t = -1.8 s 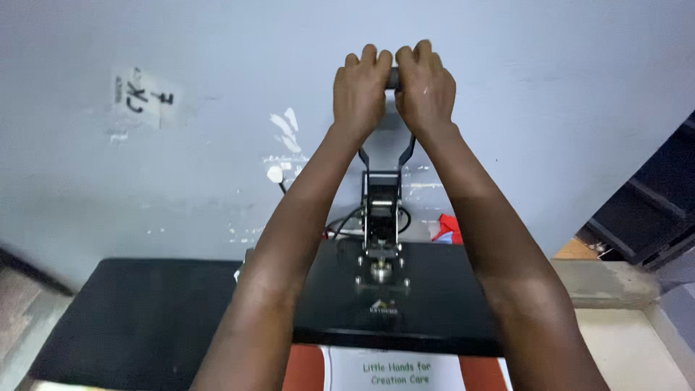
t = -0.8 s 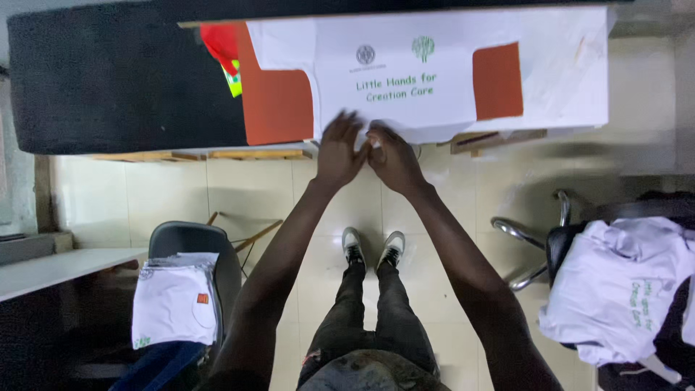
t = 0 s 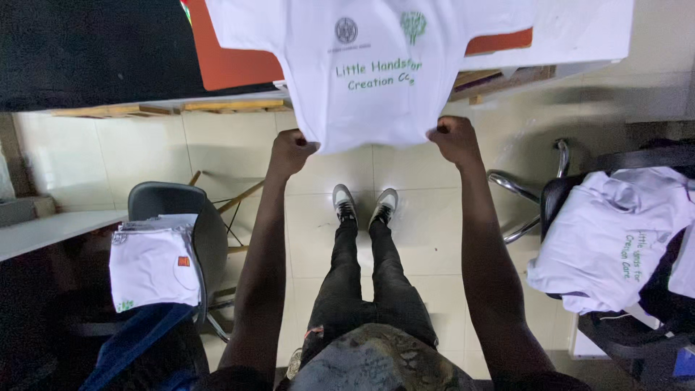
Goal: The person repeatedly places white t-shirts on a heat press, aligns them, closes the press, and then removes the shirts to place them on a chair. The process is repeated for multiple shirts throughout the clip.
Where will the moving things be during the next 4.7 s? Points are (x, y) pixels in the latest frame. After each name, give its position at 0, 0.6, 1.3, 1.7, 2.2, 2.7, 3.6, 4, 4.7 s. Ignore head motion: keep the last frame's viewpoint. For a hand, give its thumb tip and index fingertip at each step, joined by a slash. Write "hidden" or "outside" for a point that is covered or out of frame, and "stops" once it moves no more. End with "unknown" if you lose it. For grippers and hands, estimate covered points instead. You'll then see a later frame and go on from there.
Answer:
white t-shirt with green print: (377, 65) (366, 45) (368, 54) (368, 46) (426, 94) (609, 236) outside outside outside
left hand: (318, 142)/(309, 143) (294, 90)/(286, 95) (275, 57)/(263, 40) (283, 65)/(260, 31) (341, 108)/(336, 99) (606, 157)/(617, 147) outside outside outside
right hand: (429, 129)/(434, 127) (434, 75)/(441, 80) (464, 35)/(497, 37) (451, 32)/(473, 2) (511, 123)/(516, 128) (691, 332)/outside outside outside outside

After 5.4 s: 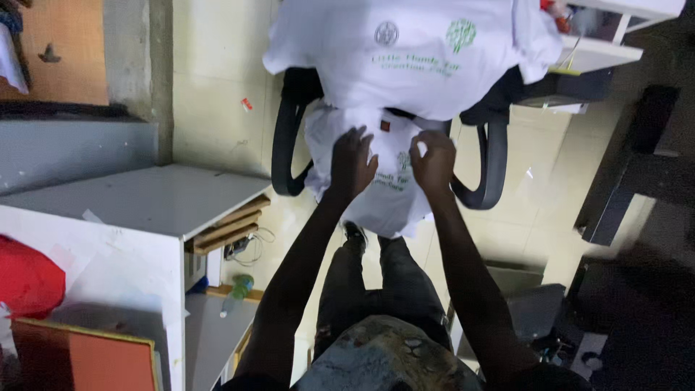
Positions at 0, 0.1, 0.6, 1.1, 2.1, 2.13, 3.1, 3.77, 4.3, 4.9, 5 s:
white t-shirt with green print: (382, 174) (382, 174) (379, 167) (378, 170) (357, 208) (354, 209) (248, 357) (200, 306) (231, 330) (237, 383) outside
orange heat press pad: (85, 361) (85, 361) (85, 361) (85, 361) (85, 361) (85, 361) (85, 361) outside outside outside outside
left hand: (376, 153)/(372, 132) (376, 174)/(374, 158) (358, 179)/(350, 173) (349, 179)/(351, 180) (335, 200)/(336, 187) (334, 206)/(341, 190) outside outside outside outside outside
right hand: (414, 139)/(415, 134) (404, 164)/(405, 162) (365, 182)/(370, 177) (365, 183)/(366, 191) (361, 245)/(359, 242) (353, 251)/(352, 246) (228, 345)/(218, 347) (148, 336)/(181, 272) (185, 331)/(192, 324) outside outside

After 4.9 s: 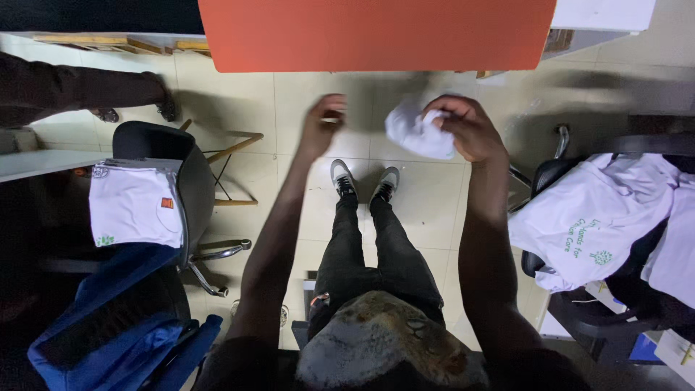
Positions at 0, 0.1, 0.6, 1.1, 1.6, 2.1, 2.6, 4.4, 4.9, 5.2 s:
white t-shirt with green print: (421, 130) (406, 147) (412, 132) (386, 102) (405, 101) (385, 78) (382, 48) (364, 13) stops
orange heat press pad: (377, 33) (377, 33) (377, 33) (377, 33) (377, 33) (377, 33) (377, 33) (377, 33) (377, 33) outside
left hand: (333, 107)/(333, 103) (360, 127)/(358, 99) (371, 152)/(377, 149) (277, 92)/(287, 90) (218, 66)/(231, 58) (170, 43)/(166, 22) (143, 32)/(143, 21) outside (258, 22)/outside (243, 50)/(229, 42)
right hand: (437, 125)/(429, 111) (425, 142)/(418, 129) (464, 102)/(472, 79) (483, 112)/(489, 106) (570, 103)/(573, 104) (598, 73)/(602, 59) (632, 44)/(630, 36) outside (457, 22)/outside (499, 56)/(523, 60)

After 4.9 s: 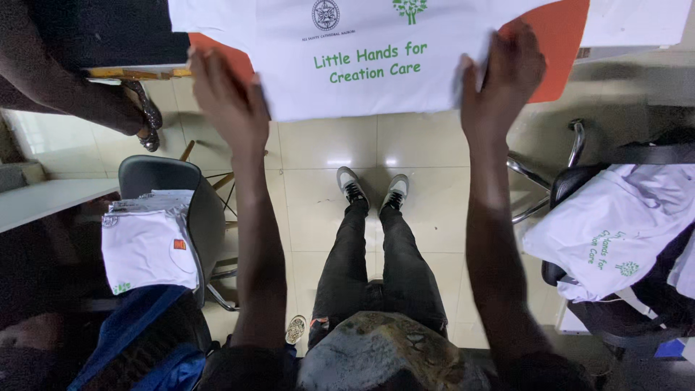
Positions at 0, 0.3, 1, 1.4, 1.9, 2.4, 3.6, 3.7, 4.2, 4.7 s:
white t-shirt with green print: (369, 52) (369, 52) (366, 2) (363, 6) (362, 59) stops
orange heat press pad: (386, 49) (381, 56) outside stops
left hand: (255, 78)/(213, 53) (241, 108)/(225, 95) (275, 71)/(261, 81) (270, 71)/(259, 91) (290, 66)/(274, 29) outside unknown
right hand: (470, 60)/(500, 31) (516, 89)/(543, 92) (466, 61)/(480, 57) (467, 55)/(472, 56) (468, 51)/(477, 20) outside unknown

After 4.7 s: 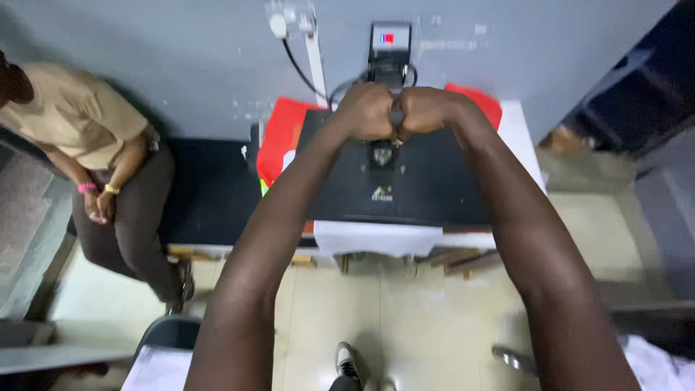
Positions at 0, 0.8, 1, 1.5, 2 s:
left hand: (400, 127)/(390, 118) (385, 207)/(377, 216) (380, 213)/(374, 214) stops
right hand: (398, 135)/(396, 125) (378, 209)/(390, 217) (381, 220)/(388, 215) stops

